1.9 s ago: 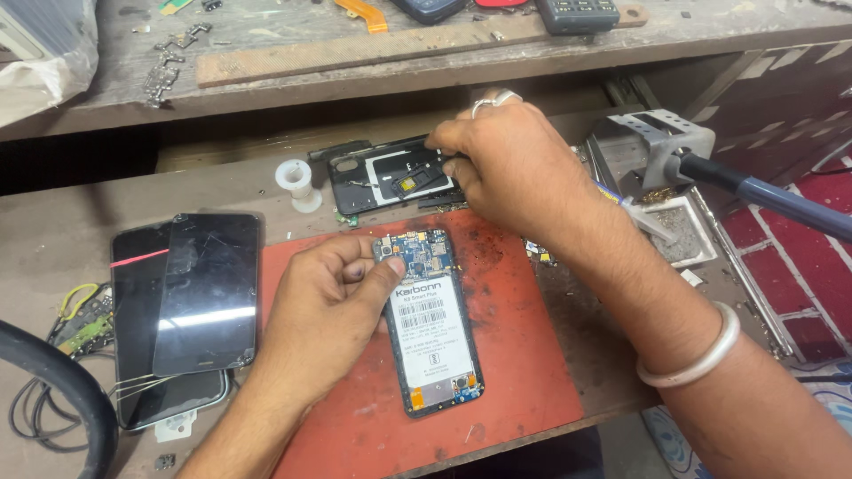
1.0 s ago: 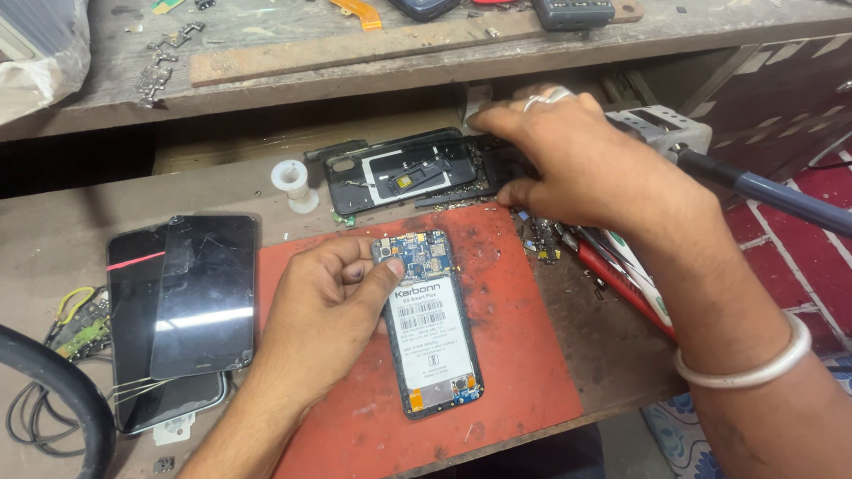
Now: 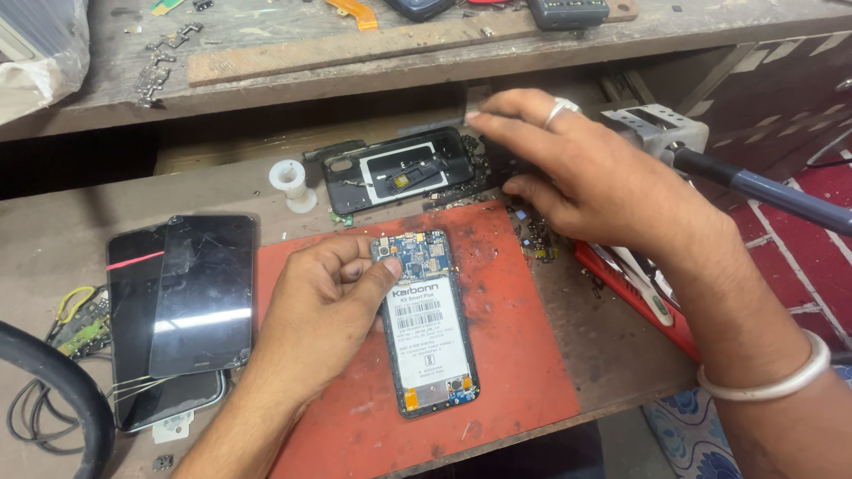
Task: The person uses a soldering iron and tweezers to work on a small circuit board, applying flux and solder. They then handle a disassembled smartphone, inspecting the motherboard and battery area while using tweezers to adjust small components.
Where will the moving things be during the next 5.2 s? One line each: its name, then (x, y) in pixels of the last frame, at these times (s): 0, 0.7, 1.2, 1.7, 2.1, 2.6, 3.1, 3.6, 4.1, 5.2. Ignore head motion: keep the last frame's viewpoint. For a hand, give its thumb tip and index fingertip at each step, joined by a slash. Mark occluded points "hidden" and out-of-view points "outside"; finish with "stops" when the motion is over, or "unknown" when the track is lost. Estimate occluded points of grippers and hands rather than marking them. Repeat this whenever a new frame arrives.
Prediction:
opened Karbonn smartphone with exposed board and battery: (426, 321) (422, 326) (399, 348) (441, 256) (437, 261) (451, 278) (452, 277) (452, 280) (443, 288) (426, 292)
black plastic phone midframe with camera cutout: (502, 162) (497, 186) (495, 216) stops
metal tweezers: hidden hidden hidden (600, 236) (623, 254) (636, 160) (576, 195) (564, 203) (549, 210) (554, 217)
left hand: (396, 266)/(408, 272) (396, 268)/(408, 275) (382, 275)/(395, 285) (401, 199)/(418, 203) (397, 203)/(416, 206) (407, 222)/(424, 212) (408, 232)/(420, 209) (409, 234)/(420, 210) (407, 246)/(406, 194) (435, 260)/(430, 232)
right hand: (510, 189)/(470, 115) (516, 218)/(469, 139) (533, 213)/(507, 149) (601, 255)/(611, 228) (645, 248)/(621, 236) (614, 187)/(582, 183) (564, 207)/(554, 188) (560, 212)/(549, 193) (537, 221)/(533, 199) (512, 238)/(512, 214)

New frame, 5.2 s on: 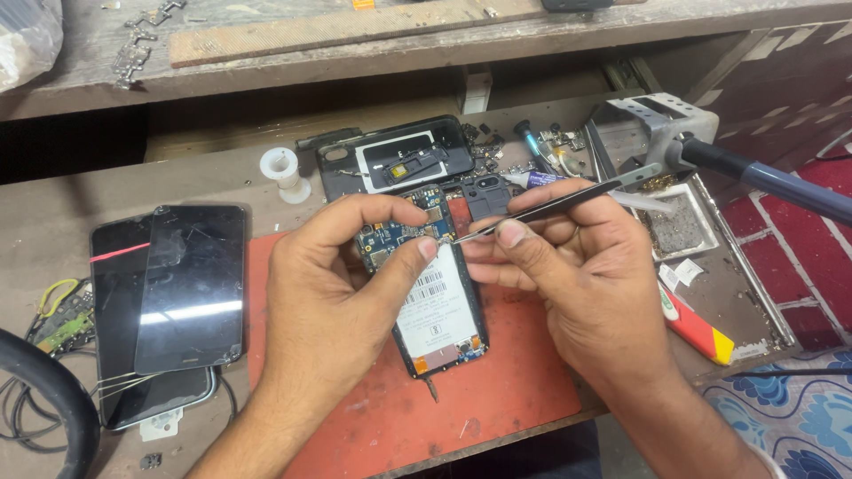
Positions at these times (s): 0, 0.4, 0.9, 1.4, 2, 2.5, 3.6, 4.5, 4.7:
metal tweezers: (556, 205) (558, 210) (564, 215) (564, 220) (575, 229) (577, 232) (525, 308) (542, 246) (560, 195)
left hand: (431, 250)/(426, 221) (429, 247)/(435, 194) (434, 254)/(435, 209) (437, 261)/(437, 217) (437, 260)/(433, 227) (436, 260)/(432, 231) (424, 243)/(421, 191) (419, 242)/(415, 191) (408, 242)/(416, 190)
right hand: (513, 227)/(513, 202) (509, 233)/(508, 210) (501, 243)/(505, 217) (502, 247)/(506, 219) (499, 256)/(506, 227) (501, 262)/(509, 228) (466, 327)/(470, 305) (503, 251)/(506, 238) (562, 208)/(520, 215)

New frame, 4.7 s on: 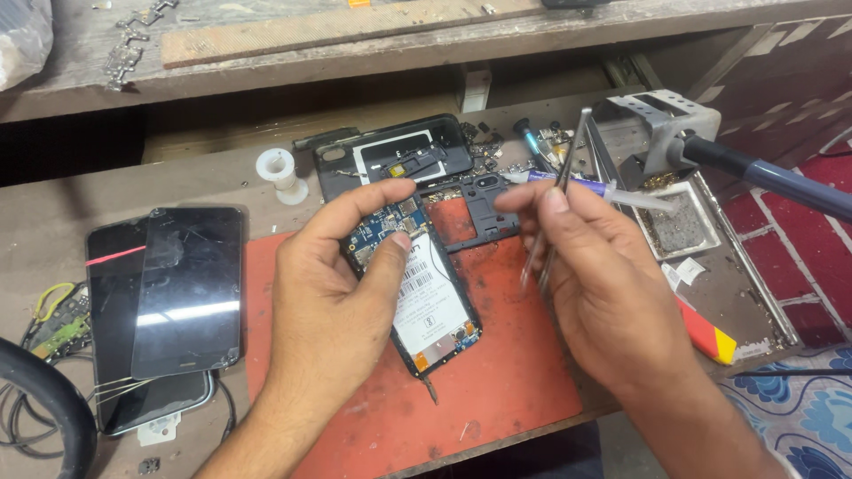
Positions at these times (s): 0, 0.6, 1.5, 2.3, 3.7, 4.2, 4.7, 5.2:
opened Karbonn smartphone with exposed board and battery: (414, 282) (413, 283) (418, 284) (418, 285) (432, 289) (436, 288) (432, 287) (427, 288)
metal tweezers: (559, 194) (563, 209) (542, 225) (565, 270) (534, 297) (544, 281) (563, 271) (560, 269)
left hand: (406, 242)/(413, 190) (406, 242)/(411, 191) (409, 243)/(411, 188) (408, 242)/(409, 186) (425, 245)/(427, 188) (428, 247)/(430, 192) (422, 243)/(424, 185) (419, 243)/(426, 188)
right hand: (561, 207)/(519, 214) (540, 217)/(528, 207) (524, 229)/(518, 223) (507, 287)/(488, 272) (470, 293)/(468, 268) (481, 282)/(465, 281) (500, 286)/(470, 270) (485, 302)/(478, 275)

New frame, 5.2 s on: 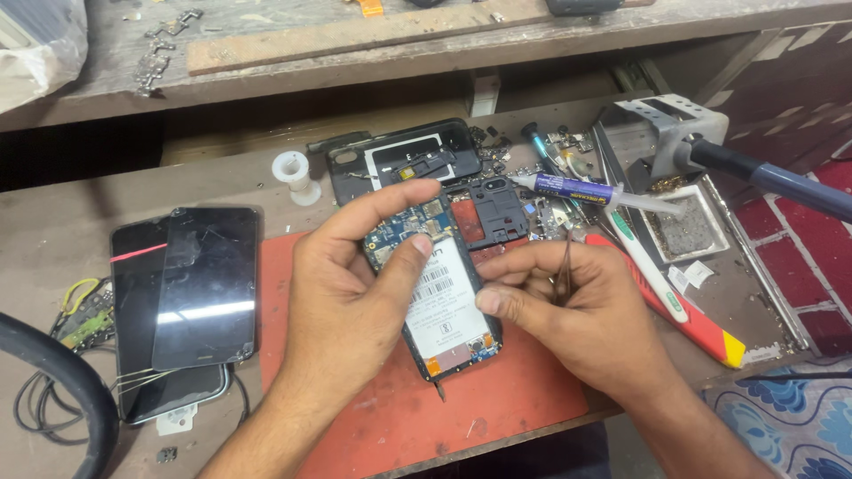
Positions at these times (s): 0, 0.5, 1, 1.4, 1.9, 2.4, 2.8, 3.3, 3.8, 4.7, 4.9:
opened Karbonn smartphone with exposed board and battery: (434, 286) (432, 285) (434, 287) (438, 290) (439, 291) (438, 288) (434, 285) (436, 285) (433, 286) (442, 248) (437, 251)
metal tweezers: (564, 270) (570, 276) (554, 272) (544, 297) (544, 278) (567, 265) (563, 270) (548, 262) (543, 265) (560, 248) (559, 247)
left hand: (427, 242)/(434, 189) (423, 241)/(433, 189) (425, 242)/(435, 190) (434, 246)/(443, 194) (437, 251)/(452, 199) (432, 249)/(443, 195) (424, 243)/(432, 190) (430, 243)/(441, 189) (434, 247)/(435, 170) (476, 306)/(428, 189) (470, 305)/(427, 192)
right hand: (490, 302)/(484, 275) (492, 294)/(487, 277) (488, 293)/(477, 266) (474, 281)/(473, 261) (481, 268)/(489, 262) (497, 271)/(489, 253) (498, 292)/(473, 282) (492, 301)/(473, 282) (485, 308)/(474, 287) (497, 275)/(489, 265) (499, 278)/(484, 268)

